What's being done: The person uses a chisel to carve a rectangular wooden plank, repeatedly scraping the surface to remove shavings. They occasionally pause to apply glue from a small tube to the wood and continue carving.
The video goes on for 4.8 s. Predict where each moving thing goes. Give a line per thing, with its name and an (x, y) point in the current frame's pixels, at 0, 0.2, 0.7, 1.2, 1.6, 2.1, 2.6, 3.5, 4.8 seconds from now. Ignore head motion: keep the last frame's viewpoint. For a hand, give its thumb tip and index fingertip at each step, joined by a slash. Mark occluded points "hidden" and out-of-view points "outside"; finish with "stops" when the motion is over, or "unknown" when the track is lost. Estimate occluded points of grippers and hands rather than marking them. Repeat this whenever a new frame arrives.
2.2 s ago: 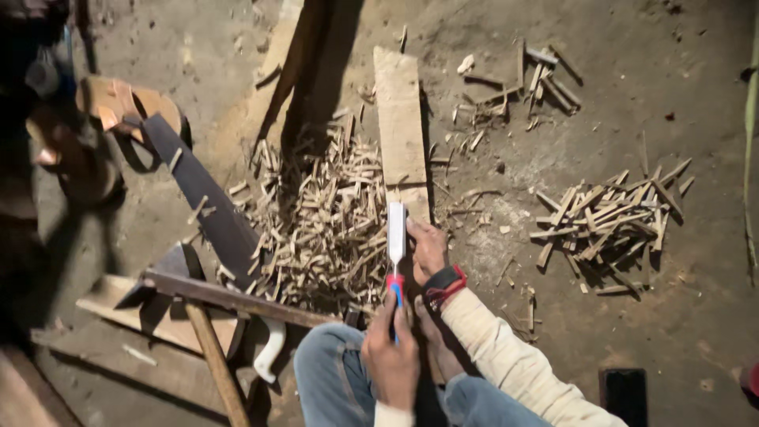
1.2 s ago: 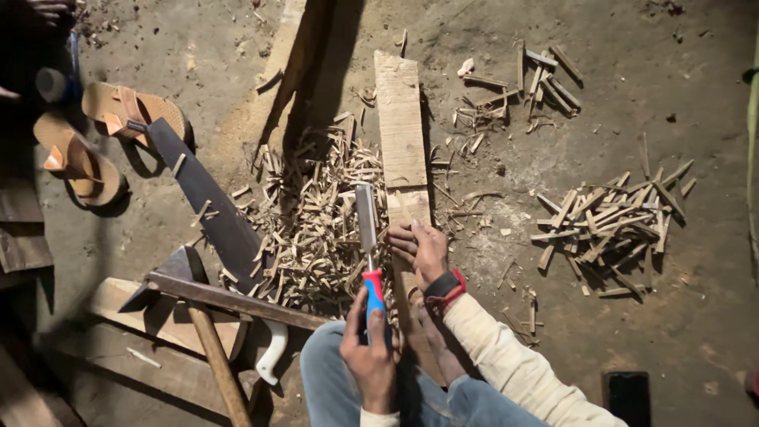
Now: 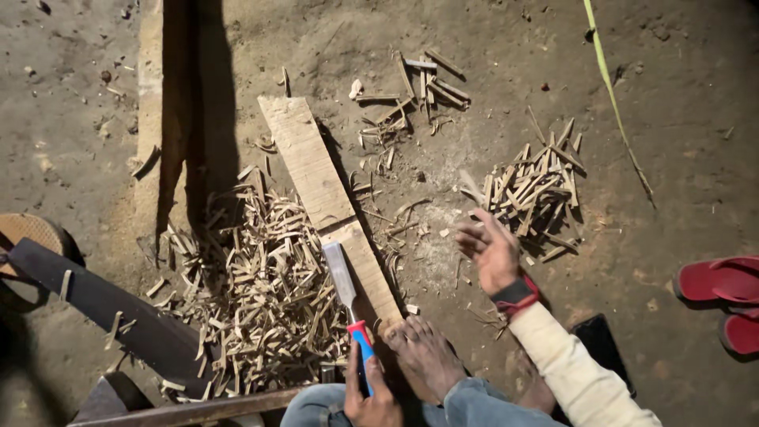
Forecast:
chisel with red and blue handle: (355, 323) (355, 325) (358, 328) (336, 317) (248, 356) (258, 302) (271, 290) (274, 289) (336, 271)
thin wooden peg: (451, 89) (451, 89) (450, 91) (371, 237) (352, 249) (353, 266) (355, 269) (356, 268) hidden
left hand: (373, 360)/(355, 340) (372, 362)/(352, 345) (380, 365)/(356, 349) (358, 367)/(333, 347) (270, 337)/(235, 325) (295, 276)/(272, 263) (310, 262)/(289, 255) (316, 259)/(300, 255) (370, 245)/(345, 236)
right hand: (486, 218)/(472, 216) (477, 183)/(466, 187) (454, 104)/(457, 99) (392, 244)/(381, 233) (363, 257)/(361, 239) (362, 267)/(356, 251) (370, 277)/(356, 260) (373, 280)/(359, 262) (363, 280)/(362, 269)

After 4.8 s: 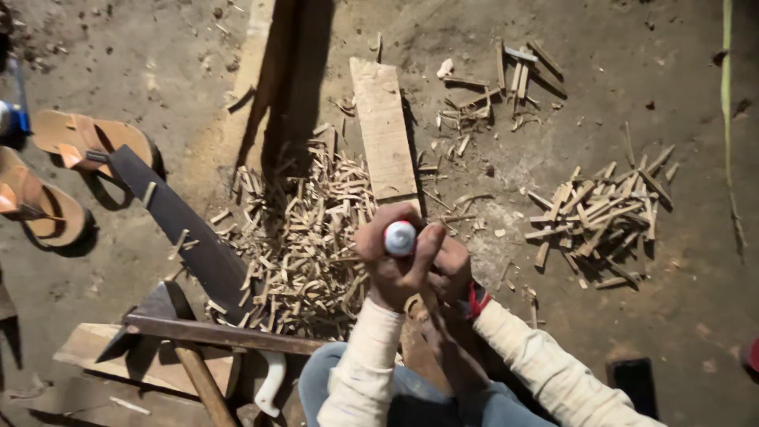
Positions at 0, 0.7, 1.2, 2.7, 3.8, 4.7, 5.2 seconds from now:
chisel with red and blue handle: (400, 238) (375, 335) (352, 339) (377, 318) (383, 267) (369, 306) (384, 303)
thin wooden peg: hidden (408, 226) (409, 213) (389, 220) (385, 212) stops
left hand: (439, 222)/(417, 207) (350, 386)/(351, 358) (357, 401)/(343, 365) (396, 369)/(366, 335) (392, 300)/(383, 281) (371, 343)/(362, 323) (390, 343)/(381, 321)
right hand: (412, 257)/(413, 247) (408, 242)/(421, 202) (411, 242)/(409, 225) (397, 240)/(404, 215) (392, 232)/(409, 200) (390, 235)/(387, 220) (393, 238)/(393, 224)

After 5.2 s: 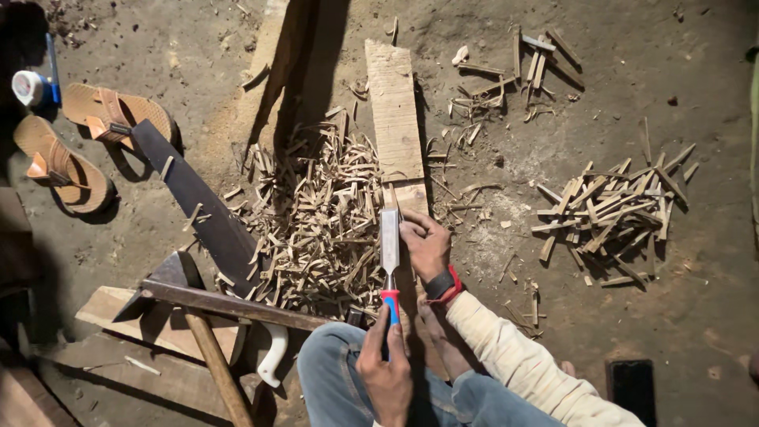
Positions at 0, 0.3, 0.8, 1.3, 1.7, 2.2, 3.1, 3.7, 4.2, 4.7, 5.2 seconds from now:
chisel with red and blue handle: (390, 289) (396, 296) (393, 250) (391, 283) (386, 248) (387, 267) (368, 280) (353, 231) (367, 220) (380, 225) (344, 233)
thin wooden peg: (395, 202) (397, 202) (400, 198) (392, 197) (395, 199) (390, 188) (398, 201) (399, 229) (401, 243) (406, 254) (443, 228)
left hand: (393, 328)/(386, 306) (402, 336)/(392, 314) (397, 283)/(389, 265) (396, 317)/(386, 297) (391, 273)/(383, 256) (392, 297)/(383, 277) (368, 315)/(359, 293) (394, 253)/(359, 238) (398, 248)/(362, 230) (405, 257)/(371, 234) (372, 258)/(335, 239)
right hand: (403, 226)/(404, 213) (407, 226)/(407, 216) (406, 221)/(405, 212) (400, 215)/(399, 207) (399, 215)/(399, 208) (400, 218)/(399, 210) (407, 214)/(401, 207) (409, 250)/(405, 241) (412, 270)/(408, 250) (414, 275)/(408, 253) (451, 240)/(445, 211)

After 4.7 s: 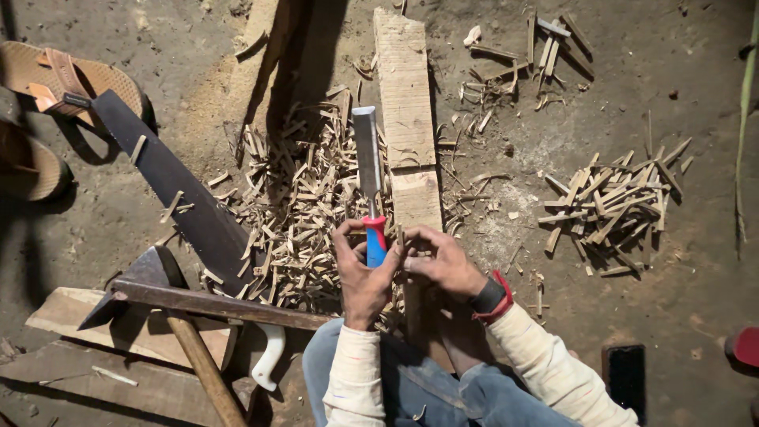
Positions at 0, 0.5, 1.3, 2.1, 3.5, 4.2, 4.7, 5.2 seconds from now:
chisel with red and blue handle: (374, 213) (335, 221) (378, 292) (390, 286) (389, 261) (389, 250) (374, 275) (385, 278)
thin wooden peg: (400, 243) (437, 217) (414, 200) (396, 191) (385, 180) (390, 186) hidden hidden
left hand: (401, 247)/(363, 223) (365, 248)/(325, 228) (401, 342)/(366, 299) (410, 337)/(384, 300) (392, 292)/(382, 269) (394, 281)/(382, 259) (382, 313)/(369, 291) (397, 312)/(380, 292)
right hand: (406, 265)/(399, 243) (446, 229)/(438, 199) (415, 222)/(410, 208) (400, 214)/(401, 202) (391, 212)/(391, 201) (390, 210)/(390, 197) (437, 211)/(436, 200) (506, 91)/(508, 77)

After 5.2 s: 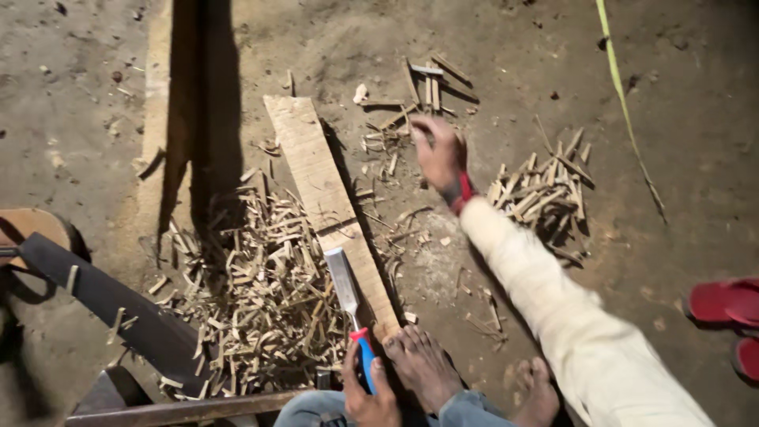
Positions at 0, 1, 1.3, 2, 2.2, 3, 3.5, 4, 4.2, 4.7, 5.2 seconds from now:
chisel with red and blue handle: (357, 330) (367, 325) (368, 326) (356, 334) (357, 346) (382, 351) (381, 347) (357, 289) (326, 311) (355, 332) (362, 323)
thin wooden peg: (382, 102) (367, 218) (368, 227) (355, 238) (353, 240) (350, 239) (349, 239) (351, 228) (347, 233) (350, 236) (346, 231)
left hand: (376, 361)/(354, 345) (383, 356)/(364, 341) (383, 357)/(364, 342) (377, 373)/(355, 350) (380, 388)/(356, 363) (400, 395)/(379, 371) (396, 382)/(381, 363) (370, 316)/(353, 302) (342, 349)/(321, 328) (373, 371)/(353, 349) (376, 361)/(360, 336)
right hand: (416, 131)/(413, 118) (389, 206)/(383, 190) (391, 230)/(389, 222) (376, 252)/(371, 241) (370, 258)/(365, 247) (367, 263)/(365, 248) (366, 266)/(366, 234) (367, 253)/(368, 223) (360, 249)/(358, 228) (363, 256)/(361, 244) (364, 256)/(363, 241)

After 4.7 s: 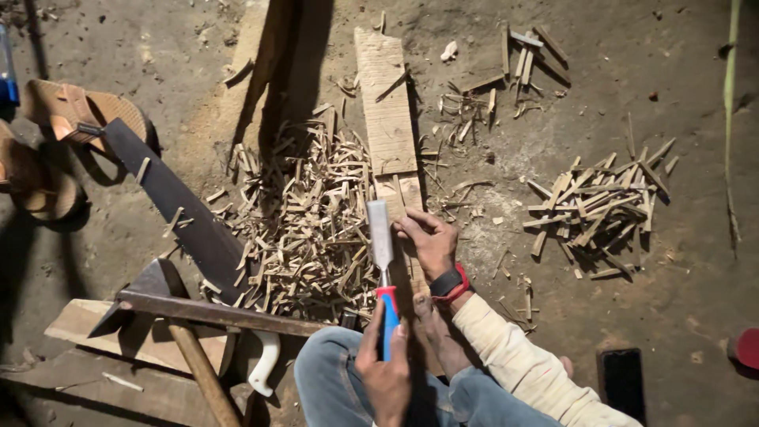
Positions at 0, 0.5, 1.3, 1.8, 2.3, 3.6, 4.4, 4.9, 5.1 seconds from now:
chisel with red and blue handle: (385, 287) (395, 280) (391, 265) (394, 247) (367, 281) (388, 266) (344, 242) (388, 280) (393, 283)
thin wooden peg: (400, 196) (395, 190) (385, 186) (386, 172) (392, 194) stops
left hand: (396, 327)/(380, 302) (402, 318)/(390, 292) (397, 302)/(386, 280) (401, 272)/(390, 251) (378, 318)/(365, 294) (387, 296)/(378, 276) (357, 278)/(343, 255) (391, 319)/(382, 295) (395, 322)/(384, 297)
right hand: (405, 219)/(404, 208) (405, 221)/(407, 206) (397, 223)/(406, 200) (398, 205)/(403, 182) (399, 213)/(398, 203) (391, 218)/(386, 210) (394, 197)/(389, 188) (401, 211)/(390, 206) (399, 211)/(386, 211)

